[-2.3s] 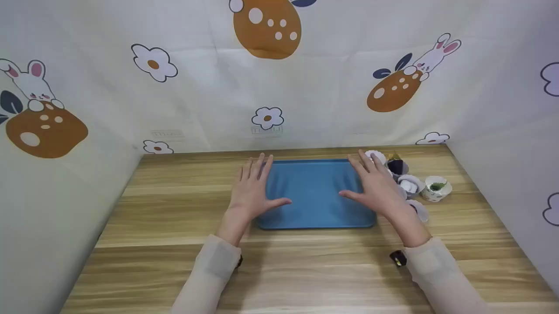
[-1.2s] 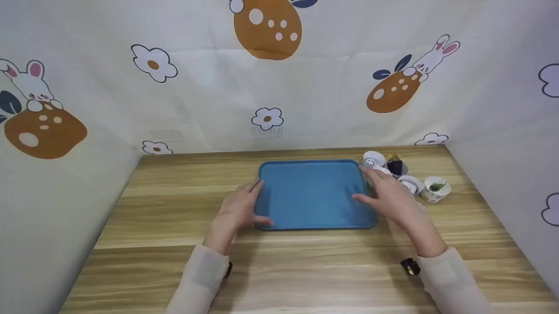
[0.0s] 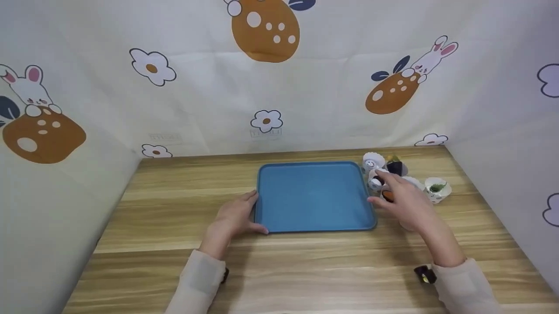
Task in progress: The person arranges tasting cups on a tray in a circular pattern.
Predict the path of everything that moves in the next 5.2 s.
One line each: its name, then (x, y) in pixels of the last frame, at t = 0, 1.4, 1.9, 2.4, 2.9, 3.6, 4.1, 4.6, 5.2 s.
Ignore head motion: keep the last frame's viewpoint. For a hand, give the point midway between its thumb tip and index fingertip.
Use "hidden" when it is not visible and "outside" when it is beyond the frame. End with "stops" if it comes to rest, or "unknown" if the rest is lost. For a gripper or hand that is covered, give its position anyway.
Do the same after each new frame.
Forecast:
right hand: (368, 185) (397, 191) (416, 186) (436, 172) (438, 174) (431, 182) (430, 187) stops

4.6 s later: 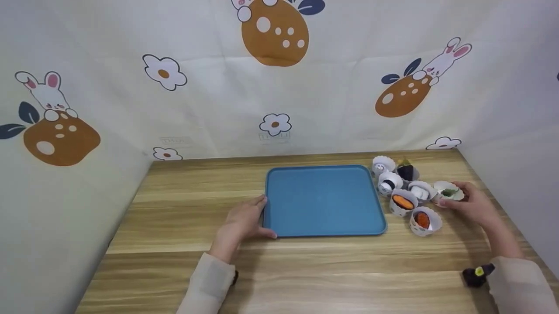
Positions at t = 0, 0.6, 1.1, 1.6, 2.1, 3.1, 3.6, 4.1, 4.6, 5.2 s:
white paper cup with green-topped sushi: (448, 194) (449, 192) (451, 188) (452, 183) (455, 177) (436, 168) (422, 166) (409, 163) (393, 160) (380, 162)
right hand: (441, 194) (444, 192) (447, 188) (448, 184) (452, 178) (430, 170) (418, 167) (404, 163) (389, 161) (377, 162)

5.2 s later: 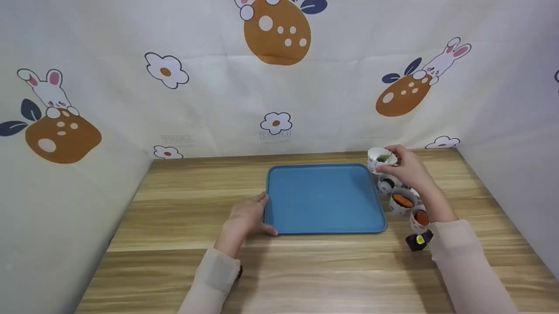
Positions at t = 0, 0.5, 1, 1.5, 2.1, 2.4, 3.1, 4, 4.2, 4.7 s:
white paper cup with green-topped sushi: (381, 160) (366, 164) (347, 169) (332, 168) (326, 167) (325, 168) stops
right hand: (377, 161) (361, 163) (343, 169) (329, 168) (323, 167) (321, 169) (317, 170) (328, 161) (331, 162) (338, 161)

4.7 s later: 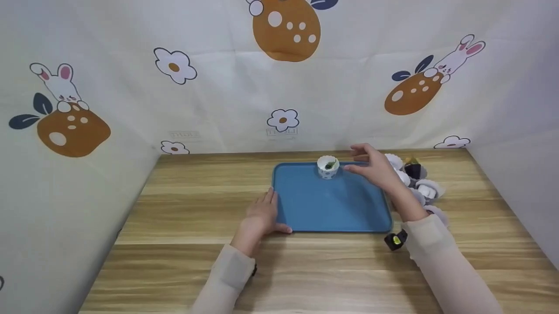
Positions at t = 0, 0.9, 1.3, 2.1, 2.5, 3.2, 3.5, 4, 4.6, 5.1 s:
right hand: (345, 159) (354, 166) (365, 172) (388, 179) (399, 184) (418, 197) (422, 203) (424, 209) (423, 215) (424, 218)

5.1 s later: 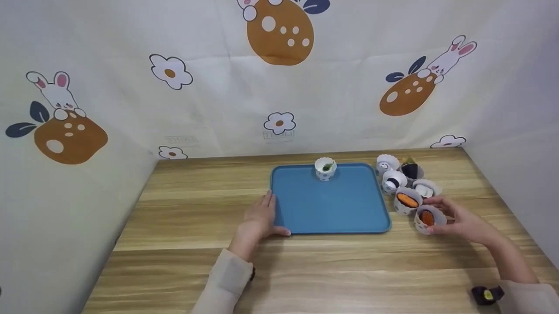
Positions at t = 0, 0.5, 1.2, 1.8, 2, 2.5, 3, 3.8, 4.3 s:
white paper cup with red-topped sushi: (430, 220) (430, 220) (431, 220) (432, 220) (432, 221) (432, 218) (426, 213) (405, 204) (397, 201)
right hand: (422, 217) (423, 221) (423, 222) (425, 221) (425, 221) (425, 218) (418, 214) (397, 206) (390, 202)

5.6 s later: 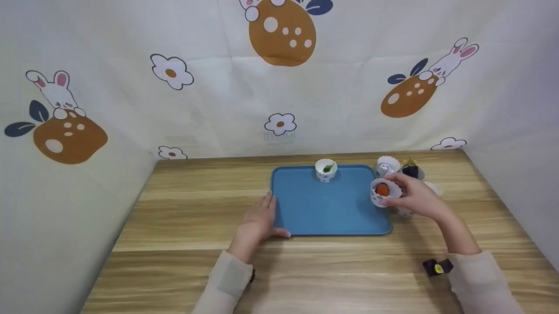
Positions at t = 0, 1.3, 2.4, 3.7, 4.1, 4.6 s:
white paper cup with red-topped sushi: (385, 192) (367, 186) (354, 181) (348, 182) stops
right hand: (379, 194) (360, 187) (349, 182) (343, 182) stops

